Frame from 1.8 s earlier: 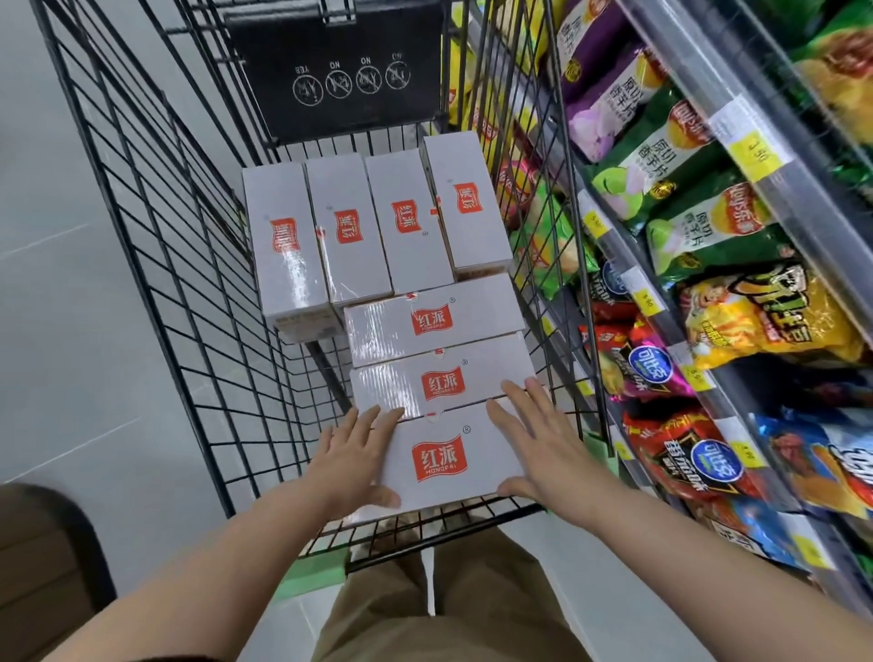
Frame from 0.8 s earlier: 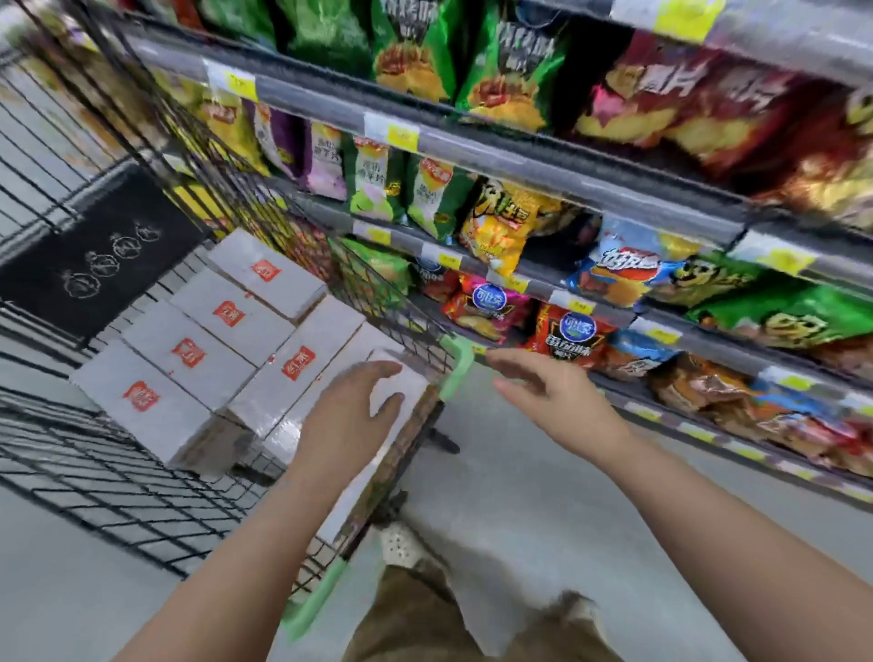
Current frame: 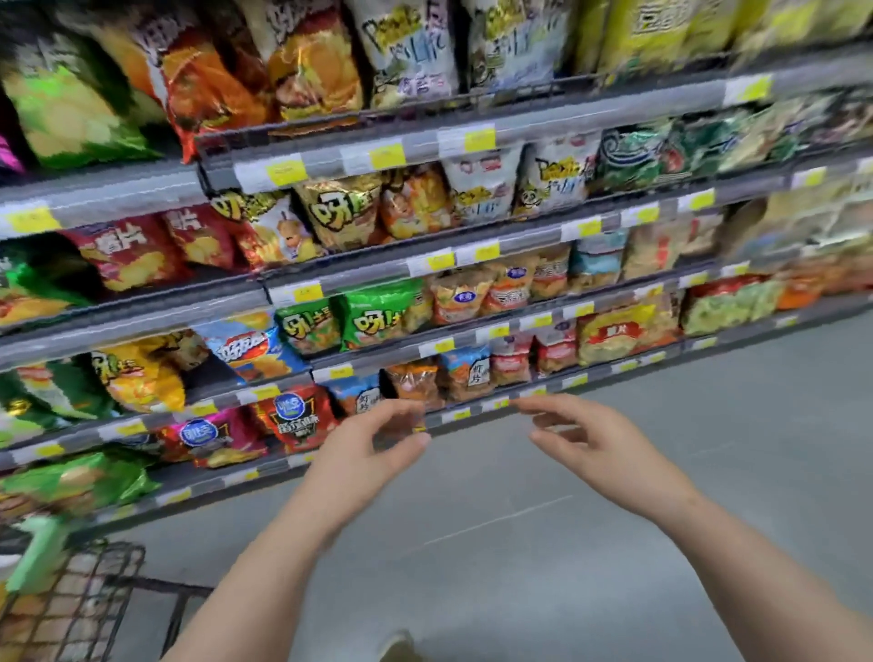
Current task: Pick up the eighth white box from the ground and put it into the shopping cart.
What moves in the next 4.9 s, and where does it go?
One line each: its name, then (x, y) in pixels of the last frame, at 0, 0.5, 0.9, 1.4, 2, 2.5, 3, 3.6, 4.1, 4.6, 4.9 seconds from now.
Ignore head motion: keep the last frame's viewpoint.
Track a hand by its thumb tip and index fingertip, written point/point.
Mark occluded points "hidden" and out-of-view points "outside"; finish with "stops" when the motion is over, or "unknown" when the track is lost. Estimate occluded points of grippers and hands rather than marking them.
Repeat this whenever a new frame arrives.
left hand: (431, 433)/(439, 413) (633, 305)/(650, 288) (747, 242)/(752, 224) outside outside outside outside outside outside outside outside
right hand: (521, 428)/(498, 398) (710, 331)/(694, 306) (822, 271)/(825, 243) outside outside outside outside outside outside outside outside

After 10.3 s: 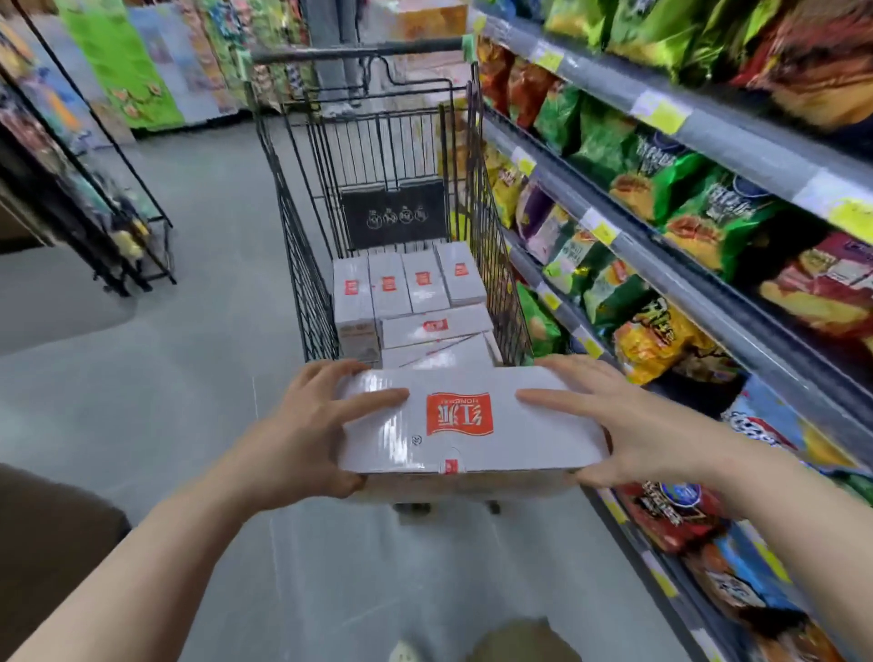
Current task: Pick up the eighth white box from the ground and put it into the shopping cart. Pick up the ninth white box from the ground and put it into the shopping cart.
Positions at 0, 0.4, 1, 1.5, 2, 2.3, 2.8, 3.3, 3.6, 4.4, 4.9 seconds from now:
white box with red logo: (464, 427) (429, 279) (421, 218) (406, 219) (406, 219) (406, 219) hidden hidden hidden hidden hidden
left hand: (368, 477)/(414, 375) (368, 294)/(388, 228) (382, 216)/(396, 193) (395, 246)/(399, 223) (383, 291)/(399, 282) (440, 349)/(460, 338) outside unknown
right hand: (556, 484)/(509, 384) (491, 285)/(456, 234) (472, 199)/(448, 188) (447, 227)/(440, 213) (474, 312)/(477, 295) (554, 425)/(563, 401) outside unknown

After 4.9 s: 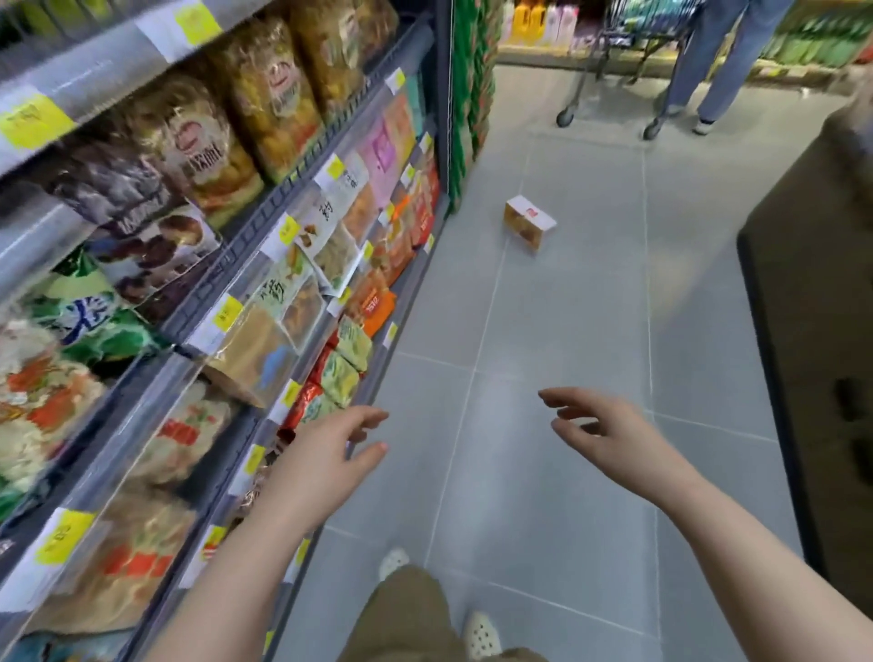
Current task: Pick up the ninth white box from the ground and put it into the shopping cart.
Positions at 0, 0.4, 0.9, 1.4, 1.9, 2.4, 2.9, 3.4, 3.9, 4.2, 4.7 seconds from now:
white box with red logo: (529, 222) (529, 222) (529, 222) (529, 222) (529, 222) (529, 222) (527, 222) (530, 227) (548, 140) (555, 61) outside
left hand: (387, 427)/(390, 392) (415, 239)/(413, 228) (493, 117)/(492, 121) (540, 84)/(535, 84) (532, 76)/(535, 73) (517, 161)/(523, 157) (511, 212)/(530, 196) (511, 218)/(521, 201) (530, 136)/(532, 111) (535, 56)/(539, 22) outside
right hand: (548, 418)/(528, 392) (552, 241)/(539, 229) (573, 140)/(565, 133) (609, 94)/(598, 92) (585, 81)/(578, 81) (569, 163)/(566, 162) (531, 225)/(540, 208) (548, 229)/(540, 206) (573, 134)/(557, 110) (586, 54)/(568, 28) outside

